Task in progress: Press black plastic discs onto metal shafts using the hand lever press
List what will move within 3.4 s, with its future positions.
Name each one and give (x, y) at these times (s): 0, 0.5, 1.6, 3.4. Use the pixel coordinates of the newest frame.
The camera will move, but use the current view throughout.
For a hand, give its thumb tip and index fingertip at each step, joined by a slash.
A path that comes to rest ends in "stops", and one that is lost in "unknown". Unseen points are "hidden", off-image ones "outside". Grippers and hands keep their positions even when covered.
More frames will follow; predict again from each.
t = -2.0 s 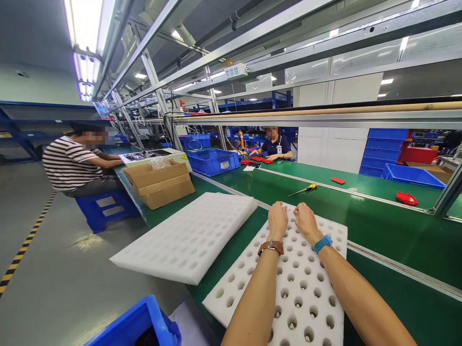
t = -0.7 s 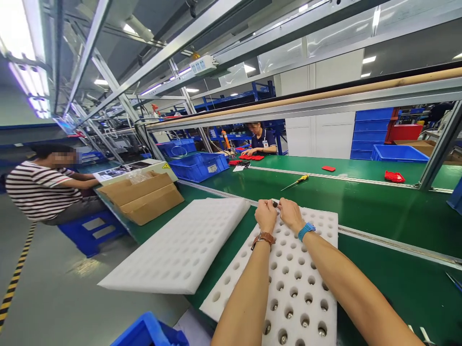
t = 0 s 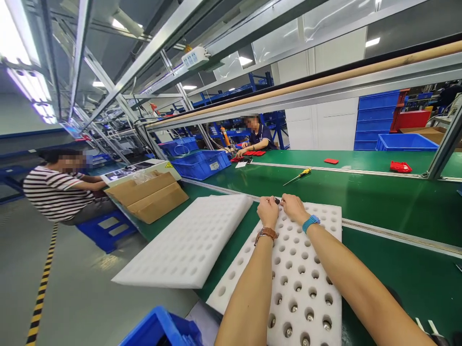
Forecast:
metal shaft with dark sleeve: (276, 201) (276, 201) (375, 322) (363, 316)
metal shaft with dark sleeve: hidden hidden (422, 333) (434, 331)
left hand: (271, 199)/(271, 201) (274, 196)/(272, 200) (370, 296)/(364, 299) unknown
right hand: (281, 203)/(283, 204) (294, 185)/(292, 189) (430, 306)/(418, 292) (443, 314)/(421, 295)

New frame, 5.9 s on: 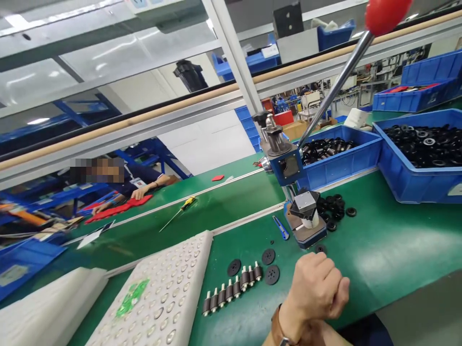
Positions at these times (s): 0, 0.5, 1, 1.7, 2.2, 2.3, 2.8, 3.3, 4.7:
metal shaft with dark sleeve: (245, 278) (245, 278) (245, 278) (243, 275) (246, 237) (256, 232) (277, 245) (286, 246) (290, 250)
black perforated plastic disc: (272, 275) (272, 275) (272, 275) (272, 275) (277, 277) (277, 277) (291, 236) (288, 238) (294, 247)
black plastic ring: (320, 250) (320, 250) (320, 250) (320, 250) (320, 250) (320, 250) hidden hidden (302, 244)
left hand: (341, 278)/(332, 294) (318, 276)/(325, 309) (269, 301)/(271, 308) (247, 275)/(251, 275) (248, 232)/(248, 226) (258, 229)/(258, 220) (280, 248)/(279, 243) (289, 248)/(287, 243) (297, 251)/(295, 246)

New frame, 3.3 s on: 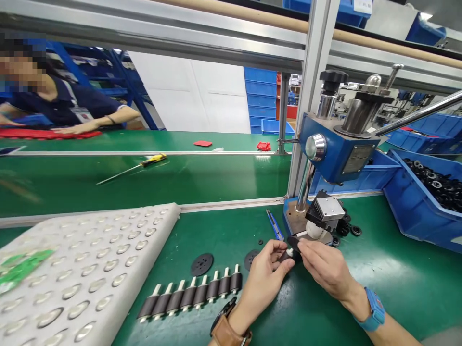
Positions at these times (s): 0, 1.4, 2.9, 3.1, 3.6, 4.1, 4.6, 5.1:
metal shaft with dark sleeve: (286, 256) (290, 262) (292, 269) stops
black perforated plastic disc: (295, 247) (296, 259) (299, 265) stops
black plastic ring: hidden (311, 259) (304, 266) stops
left hand: (292, 260)/(287, 252) (300, 267)/(296, 259) (299, 269)/(304, 260) (300, 268)/(305, 259) (302, 269)/(307, 260) (300, 269)/(306, 261) (293, 269)/(299, 263) (285, 272)/(297, 269)
right hand: (305, 257)/(297, 247) (313, 271)/(308, 254) (302, 282)/(296, 254) (303, 281)/(298, 254) (300, 286)/(298, 256) (300, 287)/(298, 257) (302, 279)/(300, 259) (299, 280)/(298, 261)

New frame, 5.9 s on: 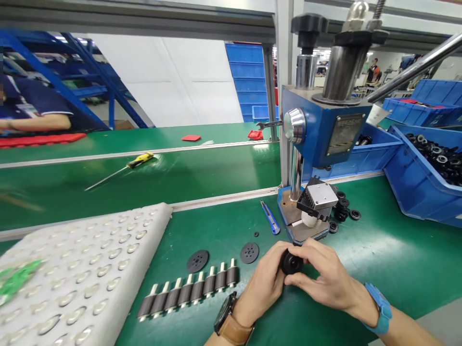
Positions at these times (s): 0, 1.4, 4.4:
metal shaft with dark sleeve: (285, 263) (285, 264) (317, 186)
black perforated plastic disc: (290, 261) (291, 262) (319, 177)
black plastic ring: (293, 263) (294, 264) (319, 175)
steel press lever with red knob: (417, 69) (417, 69) (418, 165)
left hand: (289, 262)/(298, 255) (287, 265)/(298, 254) (335, 182)/(329, 187)
right hand: (288, 280)/(289, 256) (292, 276)/(287, 254) outside

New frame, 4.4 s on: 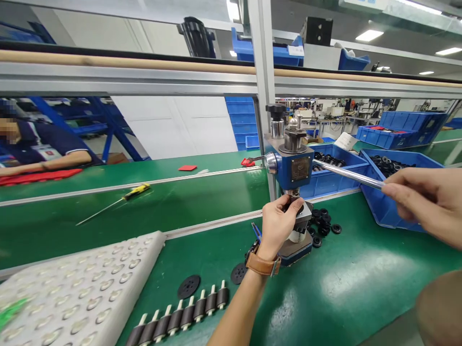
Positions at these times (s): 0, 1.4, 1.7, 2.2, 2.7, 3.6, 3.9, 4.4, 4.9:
metal shaft with dark sleeve: (292, 204) (291, 206) (291, 205) (291, 205) (259, 266) (265, 272) (268, 271) (343, 178) hidden
black perforated plastic disc: (293, 197) (292, 200) (292, 199) (292, 200) (264, 259) (268, 268) (270, 268) (345, 181) hidden
black plastic ring: (293, 195) (292, 198) (292, 198) (292, 198) (265, 259) (269, 269) (272, 269) (346, 181) hidden
steel press lever with red knob: (372, 182) (354, 200) (353, 199) (347, 201) (367, 115) stops
left hand: (303, 200)/(302, 204) (302, 201)/(302, 203) (303, 201)/(302, 203) (303, 200)/(302, 202) (260, 248)/(266, 254) (264, 259)/(267, 266) (264, 257)/(271, 261) (264, 258)/(274, 259) (240, 255)/(249, 251)
right hand: (385, 196)/(389, 192) (364, 215)/(363, 202) (360, 217)/(358, 202) (361, 218)/(362, 207) (358, 235)/(393, 215) (277, 274)/(274, 270) (272, 280)/(268, 253) (351, 179)/(348, 174) (284, 236)/(280, 226)

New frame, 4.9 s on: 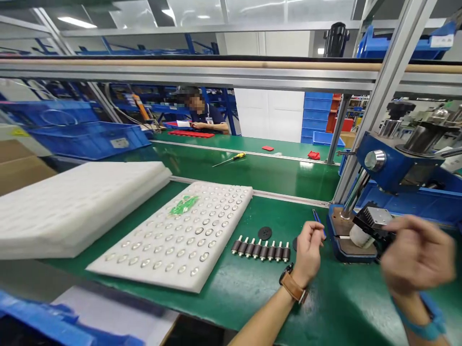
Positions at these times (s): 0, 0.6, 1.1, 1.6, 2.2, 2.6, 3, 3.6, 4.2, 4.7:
metal shaft with dark sleeve: (287, 253) (279, 253) (293, 242) (304, 232) (305, 234) (304, 233) (305, 235) (312, 244) (319, 256) (317, 255)
black perforated plastic disc: (297, 244) (288, 258) (302, 244) (314, 231) (315, 226) (312, 226) (310, 231) (316, 243) (326, 257) (323, 256)
black plastic ring: (379, 256) (379, 256) (379, 256) (379, 256) (379, 256) (379, 256) (379, 256) (383, 257) (374, 262) (332, 255)
left hand: (317, 227)/(321, 228) (282, 247)/(284, 253) (296, 241)/(297, 240) (310, 232)/(308, 232) (311, 235)/(310, 234) (312, 235)/(310, 232) (315, 237)/(313, 234) (321, 249)/(320, 243) (326, 259)/(328, 257) (321, 259)/(326, 256)
right hand: (372, 229)/(372, 218) (285, 266)/(289, 257) (297, 256)/(300, 234) (320, 231)/(314, 228) (322, 236)/(317, 224) (323, 237)/(316, 227) (316, 245)/(316, 237) (381, 258)/(377, 252) (367, 266)/(374, 251) (325, 266)/(328, 243)

